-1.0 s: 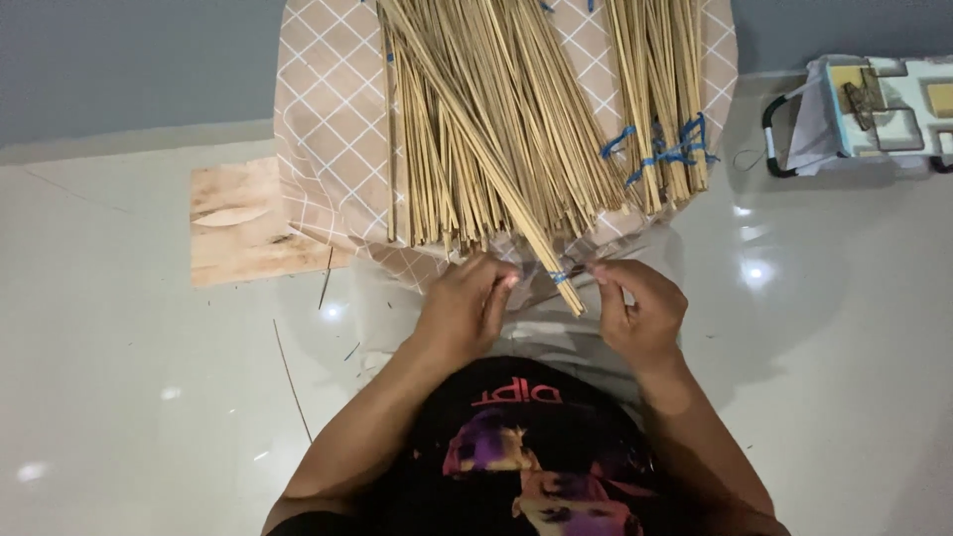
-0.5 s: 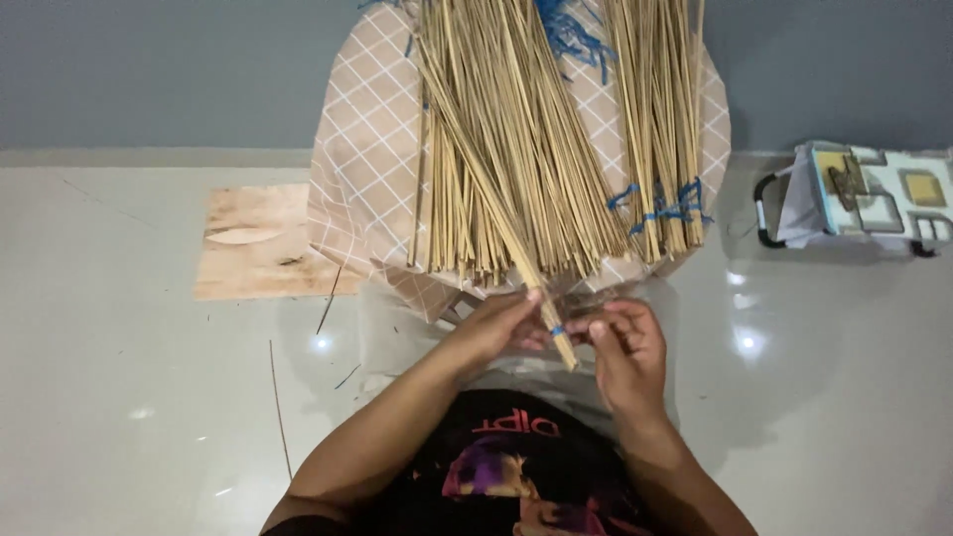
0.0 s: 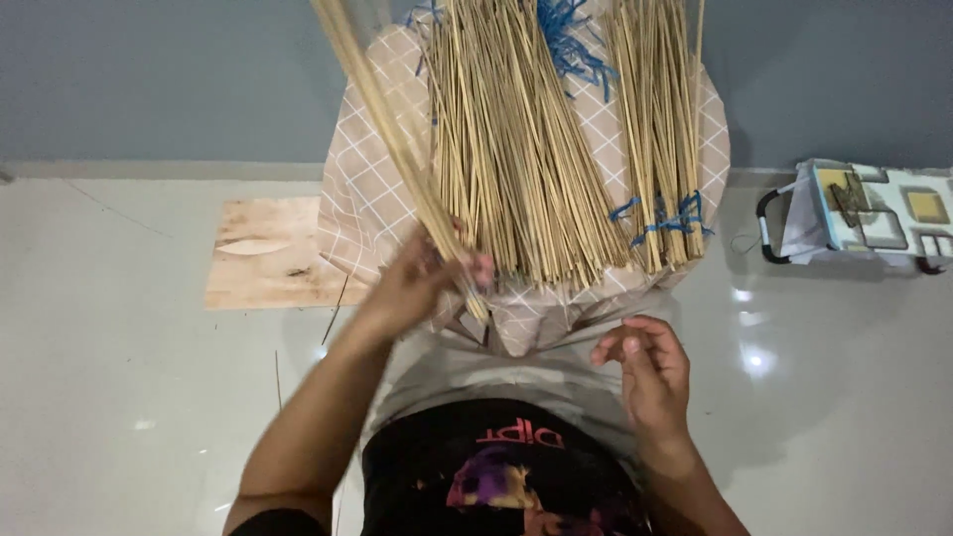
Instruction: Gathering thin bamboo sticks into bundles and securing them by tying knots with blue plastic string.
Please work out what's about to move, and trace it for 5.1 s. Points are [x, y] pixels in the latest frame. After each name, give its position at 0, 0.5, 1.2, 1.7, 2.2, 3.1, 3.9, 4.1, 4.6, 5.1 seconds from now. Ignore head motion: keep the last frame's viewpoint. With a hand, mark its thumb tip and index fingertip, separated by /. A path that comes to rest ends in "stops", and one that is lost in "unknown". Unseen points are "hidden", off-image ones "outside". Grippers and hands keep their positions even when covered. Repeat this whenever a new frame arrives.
bamboo stick bundle tied with blue string: [399, 149] [360, 97] [522, 144] [719, 104] [678, 136] [672, 140] hidden hidden hidden hidden
small bunch of loose bamboo sticks: hidden hidden hidden hidden hidden hidden [439, 152] [429, 146] [421, 147] [399, 160]
left hand: [463, 257]/[464, 222] [403, 163]/[399, 155] [563, 271]/[567, 266] [556, 281]/[558, 229] [537, 315]/[541, 269] [478, 304]/[479, 297] [445, 204]/[432, 214] [424, 179]/[420, 205] [421, 201]/[422, 209] [393, 221]/[400, 226]
right hand: [631, 343]/[627, 324] [612, 350]/[606, 334] [564, 327]/[544, 342] [733, 225]/[718, 242] [698, 234]/[692, 254] [703, 300]/[718, 318] [574, 340]/[571, 361] stops

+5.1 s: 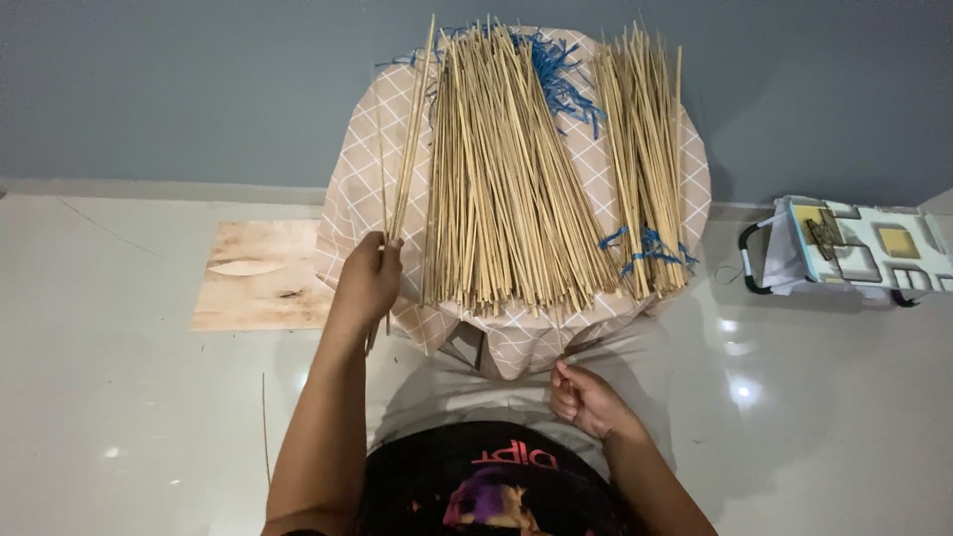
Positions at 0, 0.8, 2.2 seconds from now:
small bunch of loose bamboo sticks: [401, 186] [537, 211] [647, 224]
left hand: [393, 244]/[399, 250] [506, 325]/[524, 335] [559, 379]/[543, 376]
right hand: [562, 364]/[559, 382] [641, 325]/[610, 307] [583, 299]/[570, 304]

